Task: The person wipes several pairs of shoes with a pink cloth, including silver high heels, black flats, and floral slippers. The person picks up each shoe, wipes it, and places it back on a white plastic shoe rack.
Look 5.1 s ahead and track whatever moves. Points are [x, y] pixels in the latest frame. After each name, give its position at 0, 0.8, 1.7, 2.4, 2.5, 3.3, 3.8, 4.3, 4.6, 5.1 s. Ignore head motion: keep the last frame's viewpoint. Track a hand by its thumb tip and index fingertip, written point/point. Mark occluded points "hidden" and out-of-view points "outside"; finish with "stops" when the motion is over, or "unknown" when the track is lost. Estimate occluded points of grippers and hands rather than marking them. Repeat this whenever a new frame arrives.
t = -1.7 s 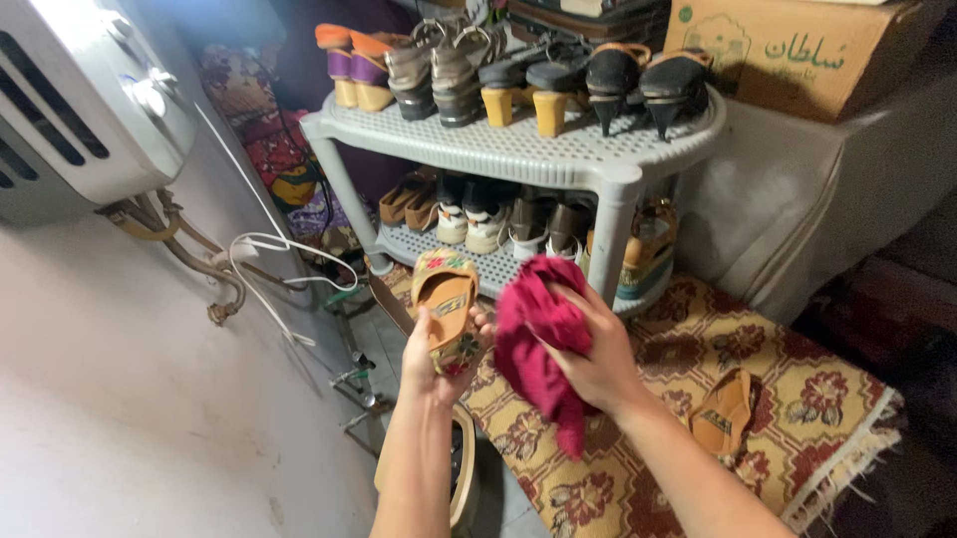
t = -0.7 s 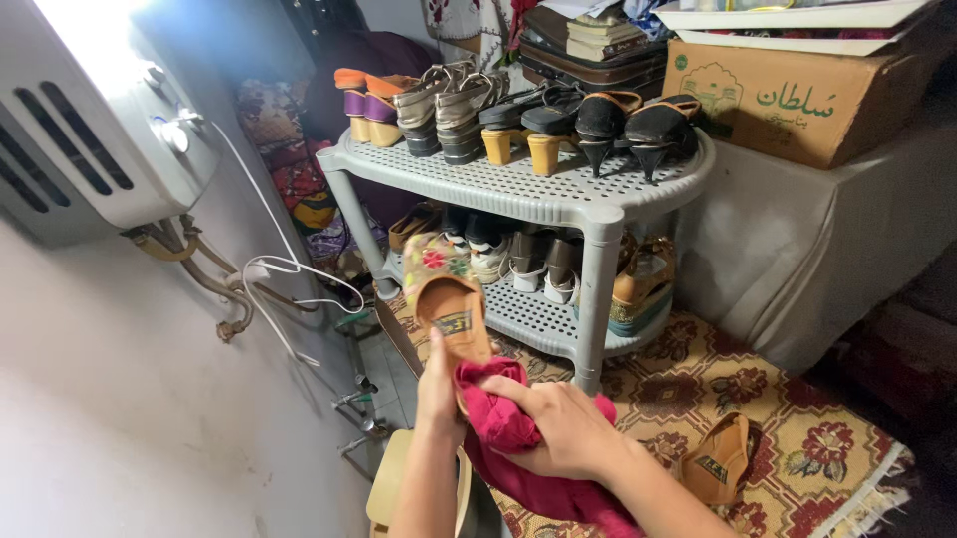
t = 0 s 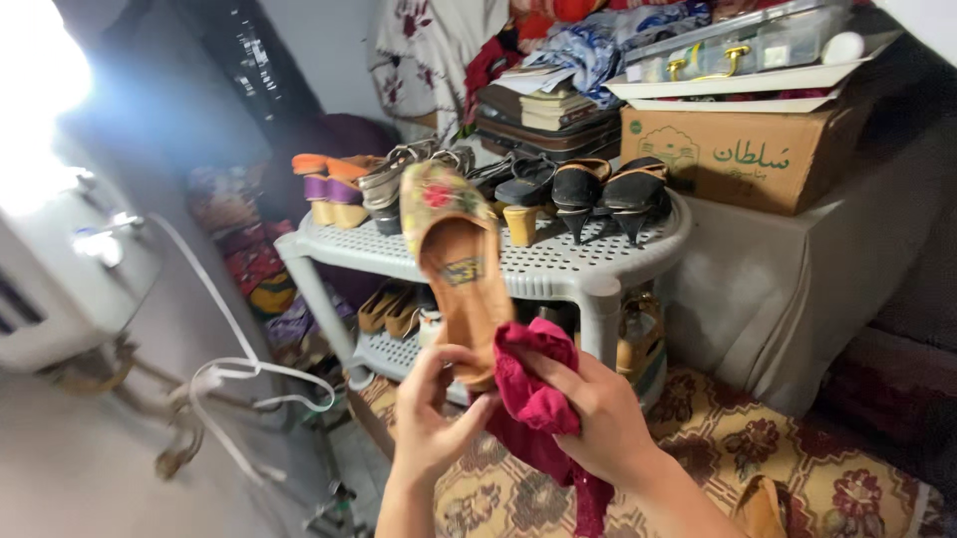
pink cloth: [541, 400] [502, 356] [615, 397] outside outside [804, 441] [656, 387] [624, 376] [666, 351] [594, 510]
floral embroidered slipper: [458, 272] [519, 137] [535, 150] stops
floral embroidered slipper: [764, 518] [764, 518] [764, 518] [764, 518] [746, 514] [667, 430] [551, 480] [533, 462] [536, 434] [512, 376]
left hand: [496, 394]/[475, 355] [511, 164]/[499, 161] [564, 271]/[554, 245] outside outside [775, 486]/[758, 394] [645, 470]/[656, 429] [595, 453]/[614, 418] [591, 452]/[596, 395] [505, 438]/[499, 338]
right hand: [547, 415]/[527, 348] [517, 381]/[516, 316] [624, 417]/[638, 358] [882, 526]/[932, 509] [886, 526]/[932, 504] [825, 428]/[833, 407] [645, 414]/[644, 385] [617, 386]/[623, 370] [683, 361]/[684, 324] [571, 488]/[558, 451]

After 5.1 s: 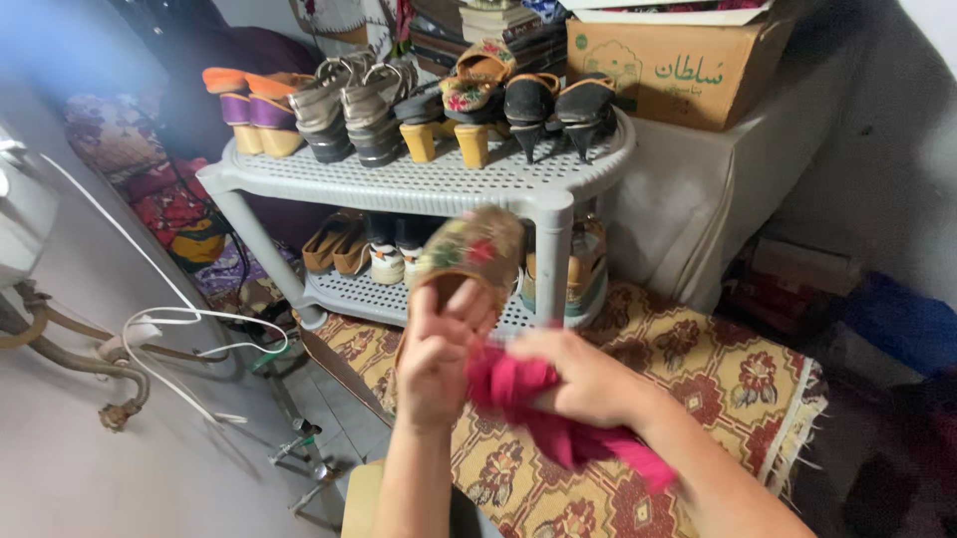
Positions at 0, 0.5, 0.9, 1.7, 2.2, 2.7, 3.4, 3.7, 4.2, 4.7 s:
pink cloth: [538, 403] [547, 297] [577, 288] [496, 391] [529, 422] [503, 407] [529, 425] [530, 358] [588, 376] [467, 359]
floral embroidered slipper: [461, 291] [469, 293] [495, 341] [462, 322] [485, 336] [456, 315] [441, 287] [477, 292] [461, 289] [420, 236]
left hand: [456, 348]/[446, 260] [479, 338]/[463, 273] [471, 322]/[468, 303] [406, 291]/[472, 283] [474, 311]/[480, 270] [411, 289]/[461, 264] [392, 284]/[430, 255] [422, 285]/[470, 260] [404, 299]/[453, 269] [388, 252]/[435, 214]
right hand: [518, 389]/[505, 358] [513, 306]/[533, 254] [536, 294]/[555, 257] [483, 421]/[478, 350] [497, 369]/[512, 328] [494, 414]/[496, 344] [525, 427]/[507, 358] [542, 393]/[524, 324] [592, 392]/[580, 357] [460, 371]/[468, 345]

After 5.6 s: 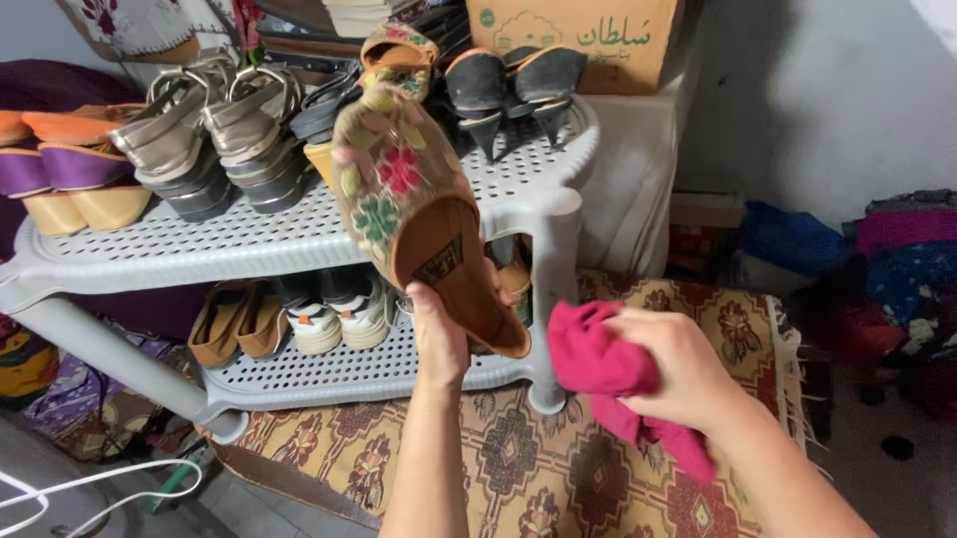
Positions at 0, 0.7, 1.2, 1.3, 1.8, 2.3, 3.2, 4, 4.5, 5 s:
pink cloth: [613, 371] [551, 357] [585, 394] [596, 397] [548, 371] [524, 383] [562, 303] [520, 336] [455, 347] [486, 341]
floral embroidered slipper: [422, 224] [473, 215] [498, 215] [462, 231] [364, 292] [369, 291] [390, 309] [375, 298] [429, 270] [452, 271]
left hand: [410, 291]/[479, 248] [452, 270]/[517, 269] [484, 283]/[512, 264] [448, 300]/[477, 244] [350, 361]/[432, 272] [376, 335]/[392, 302] [338, 321]/[416, 291] [324, 317]/[414, 302] [421, 336]/[416, 283] [449, 349]/[414, 281]
right hand: [608, 393]/[595, 335] [571, 357]/[568, 363] [556, 400]/[551, 350] [564, 401]/[556, 342] [562, 368]/[532, 337] [531, 407]/[515, 362] [534, 309]/[538, 282] [502, 334]/[499, 315] [466, 392]/[430, 319] [450, 340]/[450, 307]

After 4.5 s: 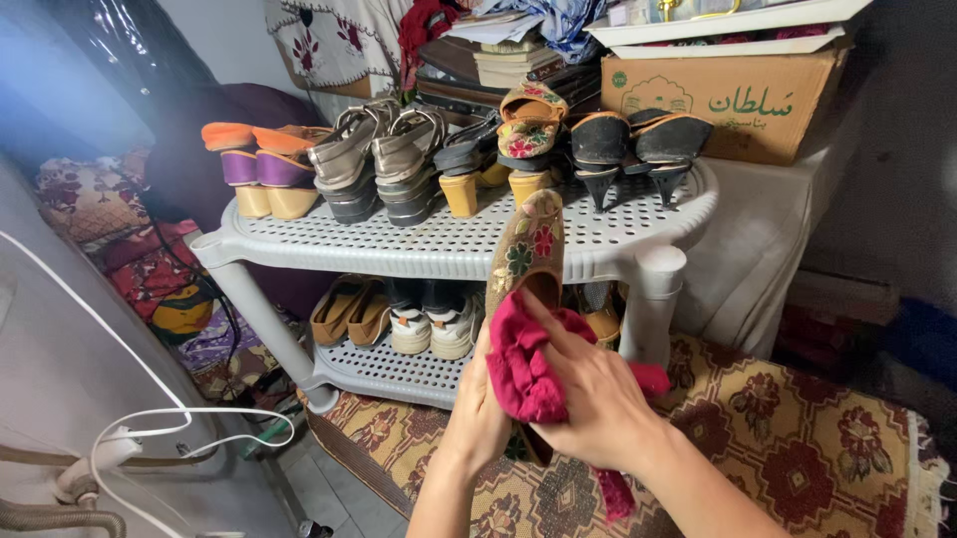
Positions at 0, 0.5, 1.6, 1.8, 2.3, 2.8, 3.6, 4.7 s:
pink cloth: [535, 366] [564, 370] [573, 399] [534, 416] [593, 415] [631, 394] [546, 423] [539, 434]
floral embroidered slipper: [525, 291] [546, 295] [465, 286] [483, 282] [520, 283] [455, 315] [445, 339] [435, 401]
left hand: [507, 348]/[511, 302] [530, 365]/[511, 298] [420, 328]/[459, 294] [456, 323]/[491, 301] [549, 344]/[506, 288] [446, 334]/[464, 313] [399, 336]/[379, 322] [356, 347]/[382, 369]
right hand: [537, 411]/[517, 335] [531, 360]/[537, 330] [569, 448]/[556, 376] [539, 442]/[538, 413] [549, 444]/[556, 396] [594, 363]/[584, 339] [503, 437]/[498, 372] [515, 431]/[516, 375]

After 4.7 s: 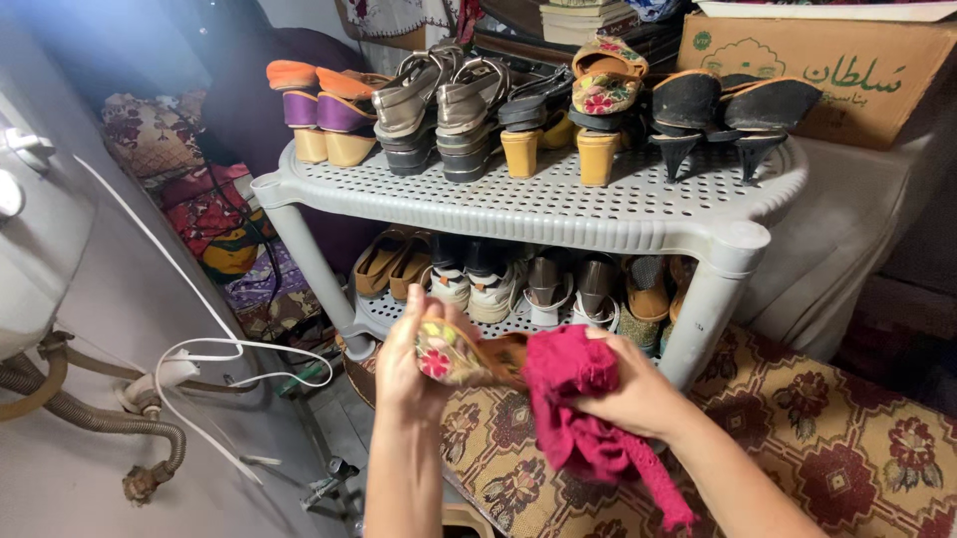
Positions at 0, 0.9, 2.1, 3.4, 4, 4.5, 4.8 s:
pink cloth: [583, 403] [524, 359] [601, 340] [538, 354] [570, 356] [601, 354] [633, 424]
floral embroidered slipper: [481, 359] [449, 341] [506, 382] [494, 450] [509, 401] [538, 411] [496, 383]
left hand: [409, 297]/[433, 321] [375, 316]/[417, 315] [492, 360]/[477, 289] [489, 372]/[492, 332] [493, 355]/[495, 338] [518, 347]/[530, 330] [459, 343]/[467, 329]
right hand: [559, 397]/[564, 343] [536, 354]/[529, 333] [575, 338]/[579, 307] [536, 396]/[542, 356] [572, 394]/[566, 350] [587, 389]/[587, 364] [645, 426]/[636, 422]

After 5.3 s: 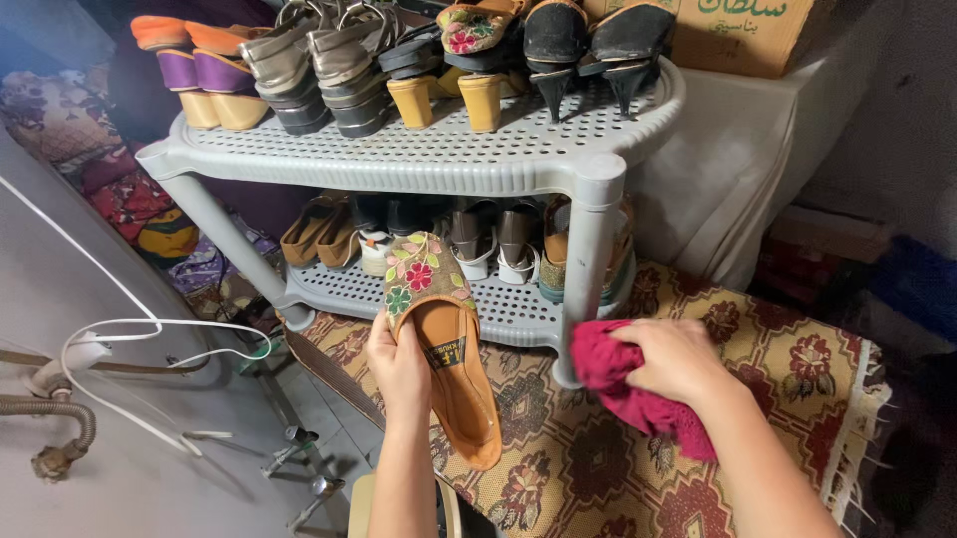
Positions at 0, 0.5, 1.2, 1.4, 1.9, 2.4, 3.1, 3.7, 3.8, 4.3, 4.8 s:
pink cloth: [628, 381] [686, 388] stops
floral embroidered slipper: [444, 350] [448, 319] [368, 117] [368, 26] [400, 35] [404, 48] [406, 37] stops
black flat with tan lining: [632, 30] [632, 30] [632, 30] [632, 30] [632, 30] [632, 30] [632, 30] [632, 30] [632, 30] [630, 49] [612, 41]
left hand: [407, 314]/[413, 299] [399, 285]/[377, 251] [327, 148]/[316, 120] [369, 132]/[345, 98] [434, 122]/[385, 79] [423, 119]/[375, 75] [413, 55]/[402, 42] [413, 58]/[401, 42] [415, 62]/[396, 43] [567, 49]/[552, 17] [566, 75]/[545, 27]
right hand: [631, 379]/[609, 333] [497, 406]/[479, 354] [376, 234]/[380, 204] [360, 109]/[364, 69] [374, 60]/[392, 44] [390, 49]/[394, 15] [463, 59]/[476, 32] [441, 70]/[451, 36] [466, 54]/[467, 8] [618, 90]/[637, 25] [607, 88]/[626, 16]

